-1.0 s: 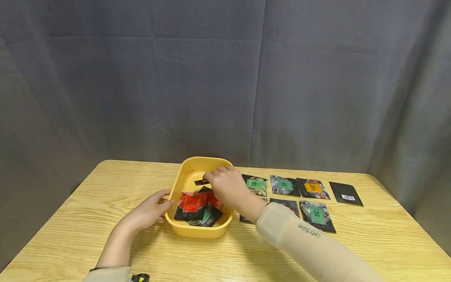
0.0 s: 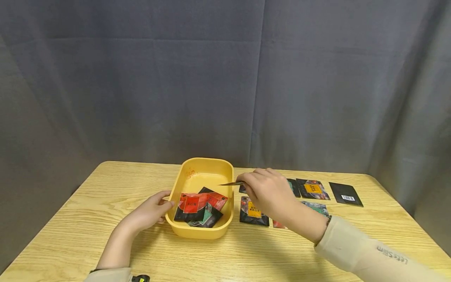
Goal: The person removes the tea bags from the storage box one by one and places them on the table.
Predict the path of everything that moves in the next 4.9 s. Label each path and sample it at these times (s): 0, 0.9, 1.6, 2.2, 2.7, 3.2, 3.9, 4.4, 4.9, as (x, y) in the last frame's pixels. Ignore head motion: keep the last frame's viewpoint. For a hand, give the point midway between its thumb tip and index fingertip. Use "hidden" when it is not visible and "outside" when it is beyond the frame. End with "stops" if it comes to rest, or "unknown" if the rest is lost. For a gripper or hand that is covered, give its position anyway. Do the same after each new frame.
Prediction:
black tea bag with green label: (236, 183) (282, 191) (319, 193) (336, 196) (348, 202) (351, 209) (349, 217) (350, 220) (351, 220)
right hand: (241, 179) (284, 188) (314, 188) (334, 194) (350, 199) (353, 203) (350, 220) (350, 222) (350, 225)

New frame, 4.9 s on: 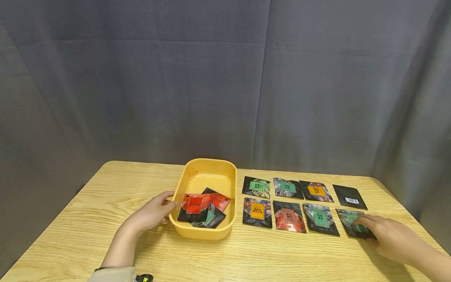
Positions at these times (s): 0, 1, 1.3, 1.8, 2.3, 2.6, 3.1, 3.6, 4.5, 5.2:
right hand: (354, 228) (326, 210) (314, 213) (290, 216) (263, 210) (252, 206) (235, 198) (219, 202) (202, 206) (201, 209)

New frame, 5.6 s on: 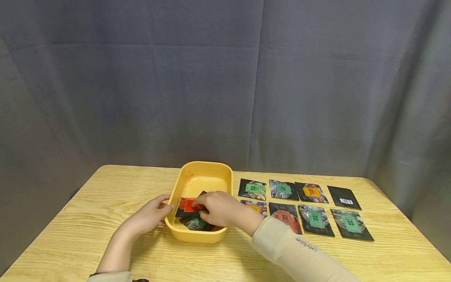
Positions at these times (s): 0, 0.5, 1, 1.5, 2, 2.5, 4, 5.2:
red and black tea bag: (191, 208) (193, 203) (192, 203) (211, 206) (238, 208) (256, 222) (256, 248) (253, 249)
right hand: (199, 206) (201, 199) (202, 197) (222, 196) (243, 202) (262, 214) (257, 255) (246, 206)

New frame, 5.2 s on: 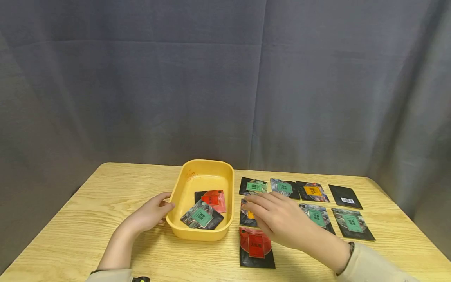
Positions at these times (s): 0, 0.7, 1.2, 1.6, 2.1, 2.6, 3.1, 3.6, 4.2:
black tea bag with green label: (202, 216) (202, 216) (202, 216) (199, 216) (200, 216) (199, 216) (201, 212) (200, 208) (209, 189)
right hand: (247, 205) (219, 204) (204, 207) (200, 208) (200, 212) (200, 211) (199, 208) (201, 193) (214, 184)

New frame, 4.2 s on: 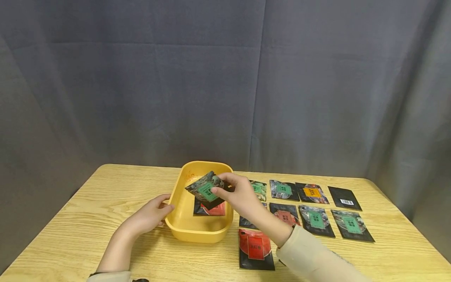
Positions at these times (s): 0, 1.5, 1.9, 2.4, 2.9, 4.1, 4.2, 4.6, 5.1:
black tea bag with green label: (209, 190) (282, 222) (293, 239) (292, 246) (292, 255) (289, 261) stops
right hand: (213, 185) (286, 208) (299, 218) unknown

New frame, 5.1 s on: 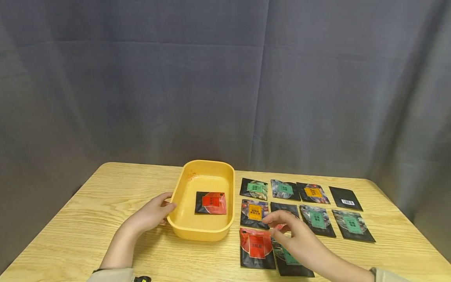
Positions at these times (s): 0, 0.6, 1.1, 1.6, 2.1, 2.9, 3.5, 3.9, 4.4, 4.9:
red and black tea bag: (211, 203) (211, 203) (211, 203) (211, 203) (211, 203) (208, 203) (208, 203) (208, 199) (208, 196) (209, 192)
right hand: (265, 221) (248, 214) (239, 196) (228, 189) (215, 191) (208, 200) (209, 202) (210, 197) (213, 193) (213, 186)

